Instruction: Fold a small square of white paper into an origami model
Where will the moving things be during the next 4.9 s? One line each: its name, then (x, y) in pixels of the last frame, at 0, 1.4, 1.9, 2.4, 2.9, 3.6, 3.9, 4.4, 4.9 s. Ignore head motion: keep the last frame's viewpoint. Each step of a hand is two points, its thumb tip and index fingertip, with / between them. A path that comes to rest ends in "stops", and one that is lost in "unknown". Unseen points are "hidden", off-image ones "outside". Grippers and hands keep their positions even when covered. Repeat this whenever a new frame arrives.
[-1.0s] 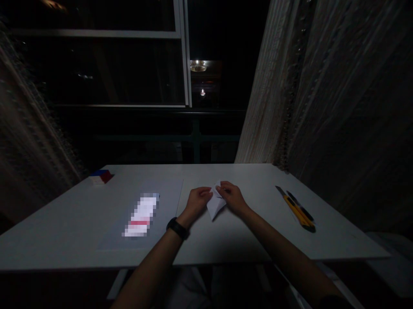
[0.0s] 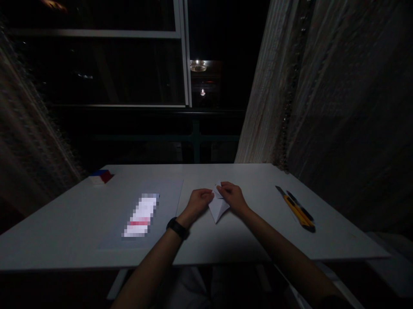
left hand: (216, 195)/(216, 195) (215, 197)/(213, 190) (215, 198)/(218, 188) (213, 191)/(212, 185) (212, 194)/(213, 187) stops
right hand: (218, 187)/(218, 195) (218, 193)/(216, 198) (219, 192)/(217, 193) (217, 190)/(216, 191) (215, 194)/(219, 184) (215, 195)/(218, 188) (216, 196)/(217, 188) (222, 194)/(218, 190) (219, 192)/(218, 187)

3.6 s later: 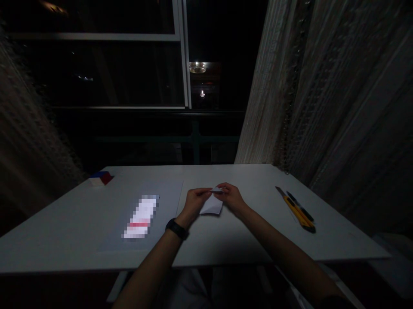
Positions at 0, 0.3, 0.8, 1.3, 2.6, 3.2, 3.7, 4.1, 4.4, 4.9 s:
left hand: (213, 194)/(212, 189) (212, 195)/(212, 189) (210, 195)/(212, 190) (214, 193)/(214, 190) (218, 200)/(215, 202) (216, 197)/(215, 199) (211, 192)/(209, 196) (211, 189)/(210, 191) (210, 188)/(210, 192) (212, 191)/(212, 195)
right hand: (215, 196)/(217, 189) (215, 197)/(216, 189) (222, 195)/(217, 191) (218, 193)/(217, 188) (216, 195)/(219, 199) (217, 193)/(220, 199) (219, 189)/(219, 196) (216, 198)/(219, 199) (217, 197)/(216, 192) (220, 193)/(216, 190)

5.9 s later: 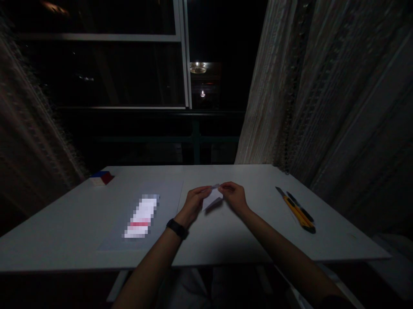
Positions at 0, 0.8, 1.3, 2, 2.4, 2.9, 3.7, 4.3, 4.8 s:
left hand: (211, 191)/(213, 187) (211, 191)/(213, 188) (215, 195)/(216, 189) (210, 197)/(212, 190) stops
right hand: (219, 189)/(220, 188) (222, 187)/(218, 187) (216, 195)/(214, 192) stops

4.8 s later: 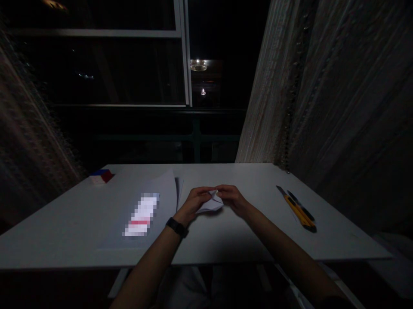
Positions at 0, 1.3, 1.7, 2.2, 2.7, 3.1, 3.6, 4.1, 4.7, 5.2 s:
left hand: (213, 197)/(215, 190) (214, 194)/(215, 192) (213, 192)/(213, 189) (211, 189)/(209, 185) (210, 188)/(210, 189) (210, 188)/(211, 191) (210, 190)/(210, 185) (209, 189)/(211, 186) (215, 193)/(211, 192) (214, 193)/(210, 194)
right hand: (218, 196)/(214, 190) (217, 193)/(219, 193) (218, 189)/(219, 193) (213, 193)/(212, 192) (212, 194)/(209, 193) (212, 194)/(214, 196) (214, 191)/(217, 193) (212, 194)/(216, 191) (212, 199)/(216, 197) (211, 201)/(216, 202)

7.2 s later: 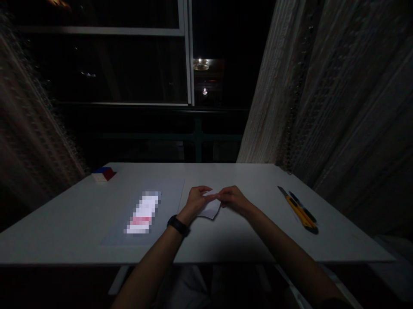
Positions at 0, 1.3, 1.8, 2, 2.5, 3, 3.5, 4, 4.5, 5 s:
folded white origami paper: (210, 206) (213, 207) (213, 211) (212, 211) (211, 209) (216, 204) (220, 206) (218, 206) (221, 204) (223, 206)
left hand: (218, 196)/(212, 191) (216, 193)/(216, 194) (218, 194)/(216, 197) (218, 195)/(214, 199) (218, 192)/(215, 196) (216, 190)/(214, 193) (218, 193)/(216, 195) (216, 191)/(213, 197) (219, 197)/(215, 200) (220, 199)/(215, 203)
right hand: (216, 197)/(218, 200) (216, 194)/(220, 198) (216, 202)/(221, 205) (215, 203)/(219, 206) (216, 202)/(220, 206) (218, 191)/(220, 196) (218, 190)/(222, 195) (217, 193)/(219, 197) (220, 191)/(222, 194) (219, 194)/(220, 190)

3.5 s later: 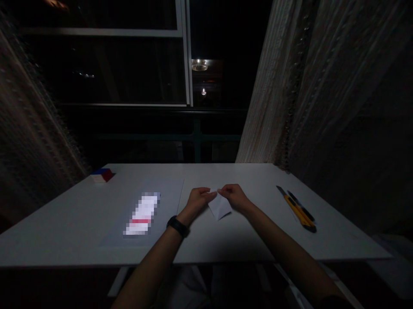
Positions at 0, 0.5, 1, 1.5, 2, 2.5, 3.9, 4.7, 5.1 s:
folded white origami paper: (219, 206) (218, 206) (220, 205) (223, 206) (224, 213) (223, 214) (222, 206) (212, 192) (214, 195)
left hand: (217, 193)/(215, 196) (215, 191)/(212, 198) (219, 197)/(214, 200) (219, 199)/(214, 203) (222, 206)/(216, 206) (221, 206)/(214, 206) (219, 200)/(215, 192) (212, 191)/(206, 185) (211, 192)/(211, 185)
right hand: (217, 191)/(221, 196) (216, 193)/(218, 197) (219, 192)/(221, 194) (218, 194)/(219, 191) (221, 196)/(221, 190) (219, 195)/(219, 187) (218, 195)/(217, 188) (219, 192)/(219, 186) (224, 189)/(223, 185)

